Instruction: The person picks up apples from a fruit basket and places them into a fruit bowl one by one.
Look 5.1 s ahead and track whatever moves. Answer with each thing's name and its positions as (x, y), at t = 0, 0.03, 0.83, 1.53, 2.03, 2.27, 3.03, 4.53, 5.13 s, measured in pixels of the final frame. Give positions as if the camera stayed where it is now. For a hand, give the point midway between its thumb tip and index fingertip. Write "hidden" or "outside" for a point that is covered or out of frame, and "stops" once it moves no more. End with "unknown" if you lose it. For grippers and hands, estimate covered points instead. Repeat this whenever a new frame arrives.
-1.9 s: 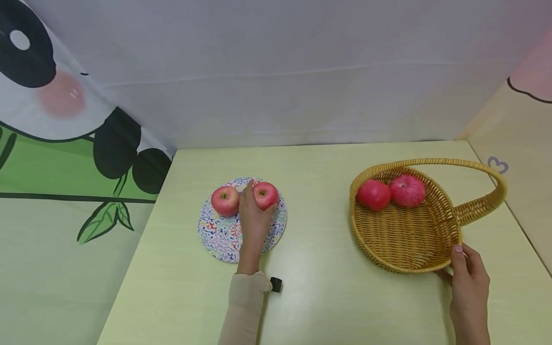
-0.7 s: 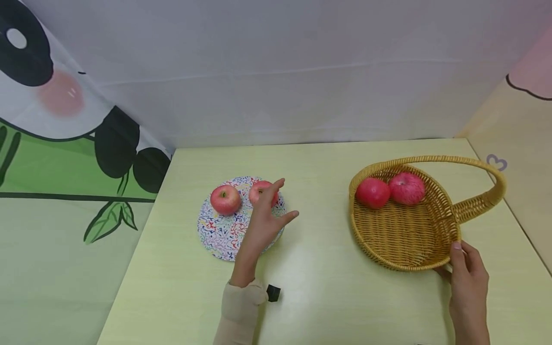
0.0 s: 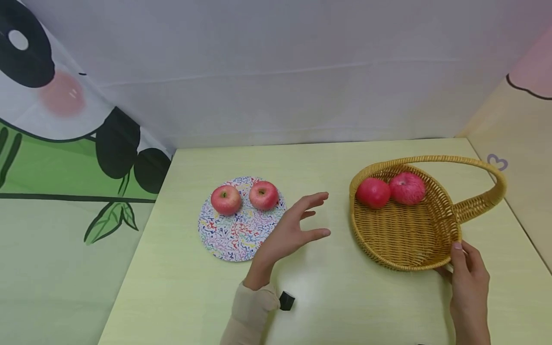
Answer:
red apple with green stem: (373, 193) (373, 193) (373, 193) (373, 193) (373, 193) (373, 193) (373, 189) hidden (388, 202)
left hand: (321, 213) (323, 213) (370, 221) (381, 206) (378, 198) (378, 193) (379, 191) (373, 195) (382, 202)

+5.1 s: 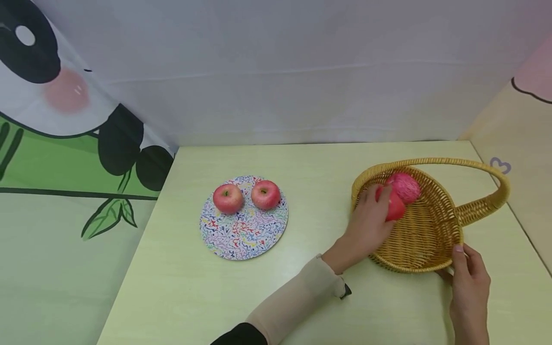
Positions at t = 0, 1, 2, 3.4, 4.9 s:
red apple with green stem: (390, 203) (395, 220) (336, 221) (261, 220) (224, 229)
left hand: (384, 203) (386, 223) (328, 220) (258, 221) (217, 226)

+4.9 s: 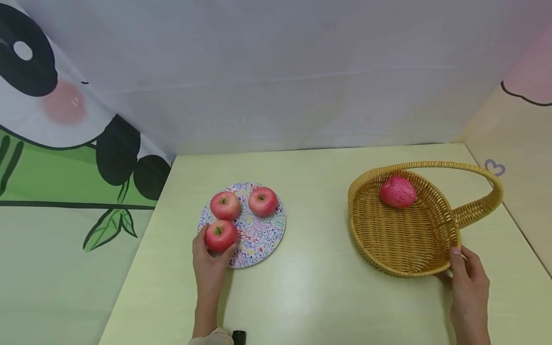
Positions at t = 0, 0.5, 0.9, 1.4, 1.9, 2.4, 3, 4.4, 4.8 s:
left hand: (214, 234) (213, 236) (214, 236) (216, 233) (218, 228) (239, 223) (286, 223) (359, 234) (370, 226)

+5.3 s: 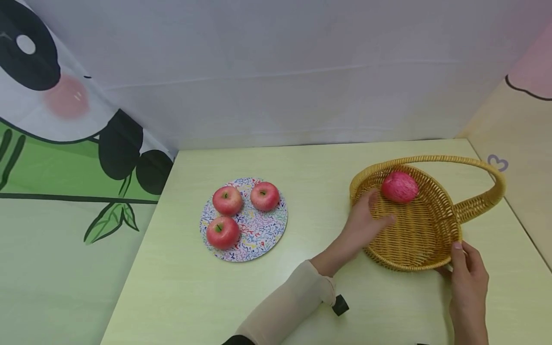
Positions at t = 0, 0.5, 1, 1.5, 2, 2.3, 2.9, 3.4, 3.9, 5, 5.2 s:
mottled pink-red apple: (400, 188) (400, 188) (400, 188) (400, 187) (402, 187) (404, 188) (404, 190) (399, 190) (398, 198) (398, 215) (397, 224)
left hand: (378, 201) (380, 188) (387, 190) (392, 189) (386, 182) (391, 184) (391, 187) (389, 187) (391, 197) (389, 214) (386, 222)

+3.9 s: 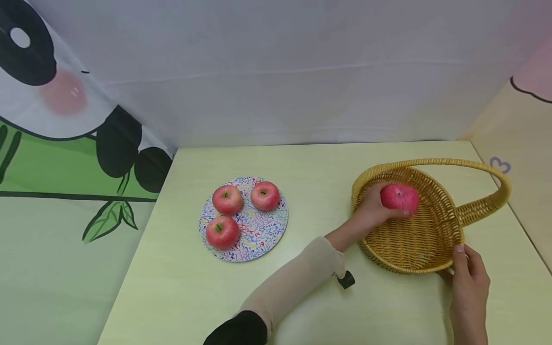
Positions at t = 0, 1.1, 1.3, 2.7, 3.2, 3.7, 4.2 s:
mottled pink-red apple: (400, 199) (401, 217) (399, 226) (273, 231) (265, 231) stops
left hand: (393, 199) (391, 216) (389, 224) (264, 231) (256, 231) stops

